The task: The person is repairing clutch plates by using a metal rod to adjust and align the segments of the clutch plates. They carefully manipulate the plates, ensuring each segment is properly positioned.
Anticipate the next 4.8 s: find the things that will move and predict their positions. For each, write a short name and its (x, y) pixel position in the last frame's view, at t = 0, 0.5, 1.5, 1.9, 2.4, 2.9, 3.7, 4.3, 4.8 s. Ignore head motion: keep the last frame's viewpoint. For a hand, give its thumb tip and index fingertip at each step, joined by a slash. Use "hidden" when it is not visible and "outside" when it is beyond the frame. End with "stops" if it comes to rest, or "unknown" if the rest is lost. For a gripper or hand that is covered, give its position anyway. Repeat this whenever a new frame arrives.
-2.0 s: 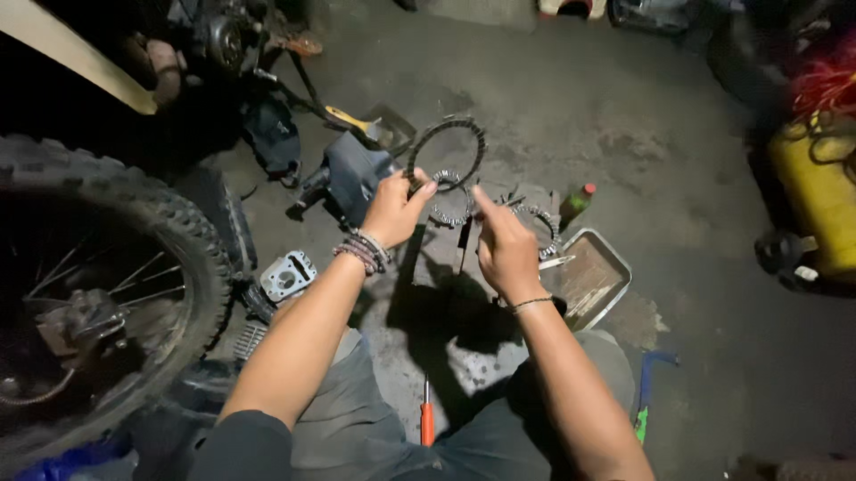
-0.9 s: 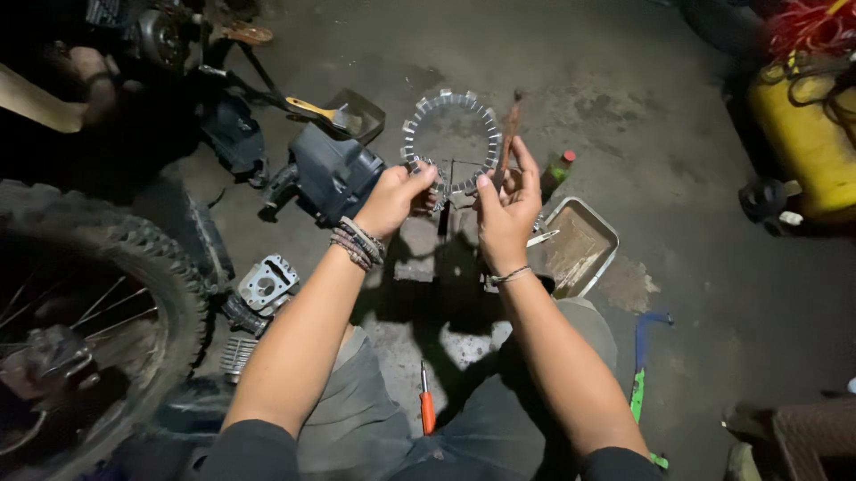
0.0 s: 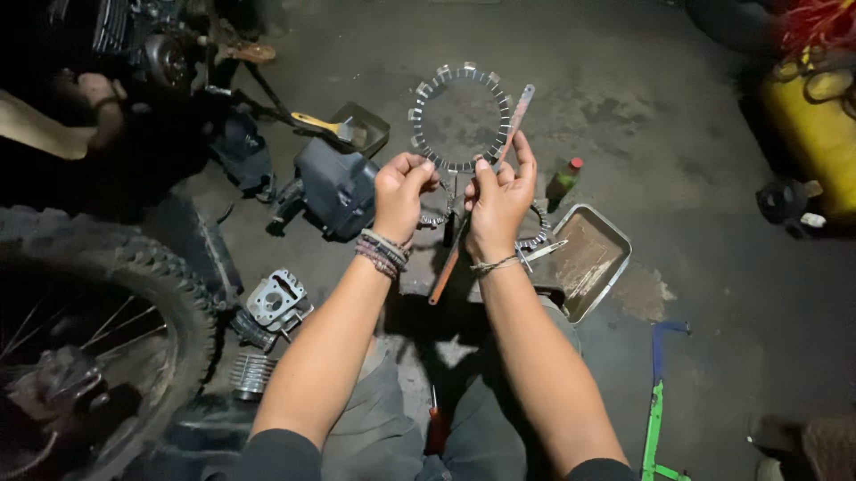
large tabbed clutch plate ring: (461, 120) (445, 112) (449, 134) (411, 111) (416, 110) (416, 112) (405, 119) stops
thin rusty orange hacksaw blade: (483, 195) (468, 175) (500, 187) (499, 173) (481, 195) (467, 193) (457, 206) stops
left hand: (430, 165)/(430, 167) (411, 156)/(413, 156) (445, 177)/(449, 174) (412, 152)/(425, 148) (420, 154)/(426, 148) (428, 161)/(427, 156) (430, 172)/(428, 163) stops
right hand: (481, 163)/(515, 138) (459, 157)/(490, 138) (490, 164)/(524, 130) (493, 171)/(511, 136) (479, 198)/(469, 159) (469, 198)/(452, 167) (465, 209)/(440, 175) stops

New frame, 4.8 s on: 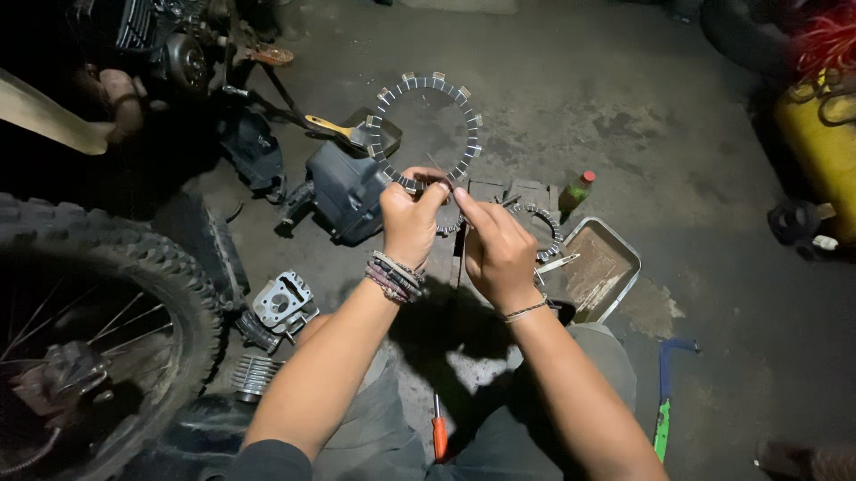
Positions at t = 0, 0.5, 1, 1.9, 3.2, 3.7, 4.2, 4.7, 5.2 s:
large tabbed clutch plate ring: (424, 132) (414, 130) (383, 120) (422, 133) (386, 122) (418, 134) (407, 132) (362, 121) (400, 127)
thin rusty orange hacksaw blade: (472, 218) (474, 223) (465, 224) (472, 223) (487, 219) (478, 224) (474, 224) (499, 216) (481, 221)
left hand: (445, 186)/(445, 176) (437, 183)/(435, 176) (413, 169)/(411, 165) (441, 189)/(442, 180) (404, 168)/(412, 161) (434, 183)/(441, 175) (422, 179)/(427, 175) (385, 163)/(391, 158) (417, 175)/(422, 170)
right hand: (483, 224)/(458, 193) (478, 226)/(455, 194) (468, 232)/(444, 201) (475, 226)/(454, 197) (484, 219)/(469, 189) (474, 224)/(458, 195) (475, 225)/(454, 197) (498, 217)/(485, 188) (475, 223)/(461, 196)

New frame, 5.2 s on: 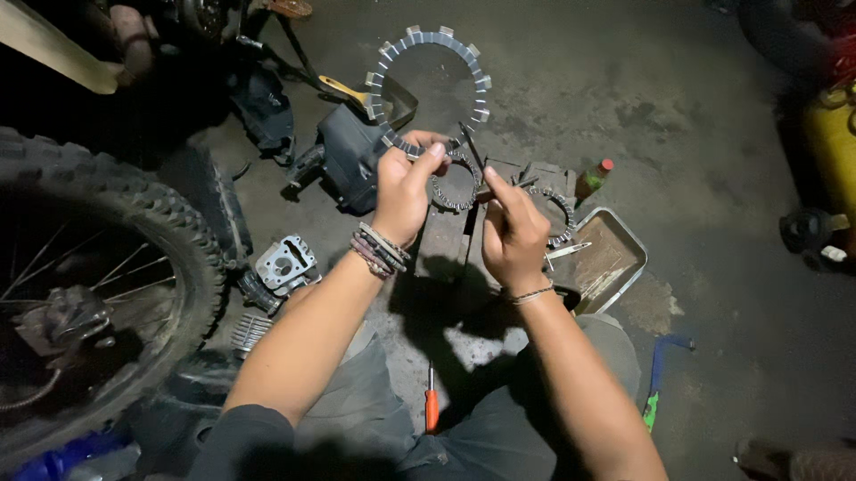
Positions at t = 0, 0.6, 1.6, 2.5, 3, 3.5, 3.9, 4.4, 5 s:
large tabbed clutch plate ring: (428, 92) (443, 100) (385, 79) (425, 96) (356, 64) (391, 79) (421, 91) (433, 99) (326, 60)
thin rusty orange hacksaw blade: (503, 199) (496, 201) (488, 212) (490, 208) (490, 208) (498, 204) (492, 205) (491, 205) (476, 217)
left hand: (440, 145)/(446, 141) (453, 153)/(457, 149) (408, 132)/(413, 127) (441, 152)/(446, 149) (382, 121)/(390, 114) (413, 134)/(417, 131) (437, 151)/(443, 147) (446, 154)/(451, 152) (362, 116)/(367, 112)
right hand: (496, 201)/(486, 171) (491, 201)/(480, 172) (487, 213)/(468, 185) (489, 208)/(473, 179) (490, 213)/(469, 180) (494, 206)/(482, 176) (488, 207)/(475, 179) (491, 207)/(475, 176) (472, 226)/(453, 192)

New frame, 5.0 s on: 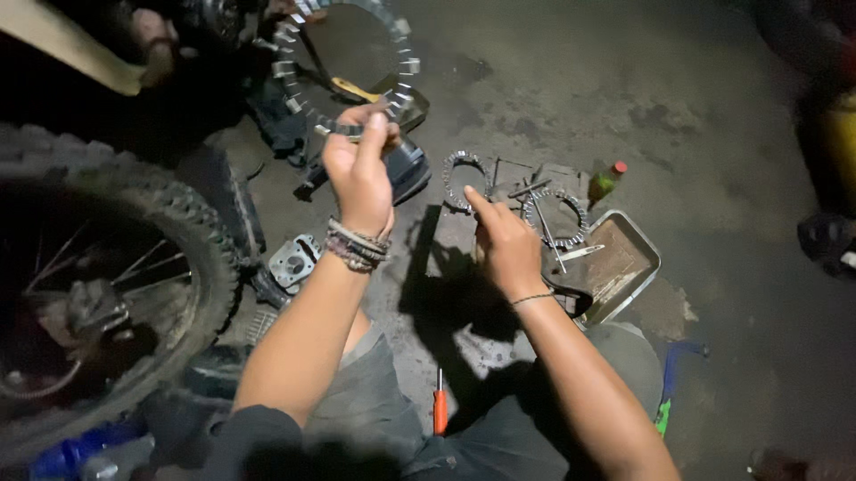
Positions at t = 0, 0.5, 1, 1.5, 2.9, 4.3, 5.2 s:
large tabbed clutch plate ring: (346, 61) (387, 77) (432, 94) (446, 102) (362, 72) (430, 89) (447, 146)
thin rusty orange hacksaw blade: (490, 218) (491, 209) (506, 210) (506, 208) (505, 205) (539, 165) (518, 216)
left hand: (380, 116)/(385, 113) (413, 131)/(419, 130) (446, 149)/(452, 144) (460, 157)/(463, 155) (390, 123)/(394, 118) (443, 138)/(447, 131) (455, 186)/(461, 182)
right hand: (486, 227)/(467, 192) (488, 213)/(467, 183) (500, 212)/(490, 184) (503, 211)/(488, 181) (504, 211)/(485, 176) (531, 170)/(548, 124) (514, 229)/(519, 182)

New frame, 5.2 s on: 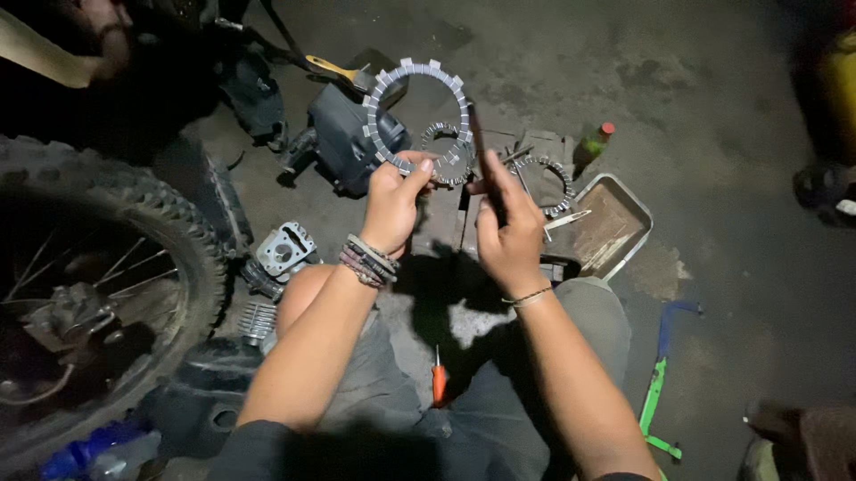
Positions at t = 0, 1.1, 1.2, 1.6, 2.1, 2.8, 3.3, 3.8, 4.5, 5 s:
large tabbed clutch plate ring: (417, 119) (408, 115) (408, 115) (403, 116) (401, 116) (384, 109) (403, 112) (407, 112) (348, 92) (404, 109)
thin rusty orange hacksaw blade: (492, 187) (465, 197) (464, 198) (464, 205) (467, 206) (485, 199) (471, 209) stops
left hand: (429, 161)/(435, 156) (422, 160)/(426, 160) (420, 161)/(426, 161) (416, 158)/(419, 162) (416, 158)/(418, 161) (408, 155)/(414, 149) (424, 164)/(423, 164) (428, 165)/(425, 167) (375, 141)/(377, 140) (422, 166)/(423, 165)
right hand: (490, 201)/(490, 151) (468, 210)/(448, 173) (466, 212)/(445, 176) (467, 216)/(443, 178) (475, 219)/(446, 180) (485, 211)/(469, 172) (474, 214)/(451, 182) (476, 214)/(449, 181) (474, 221)/(453, 192) (472, 214)/(452, 184)

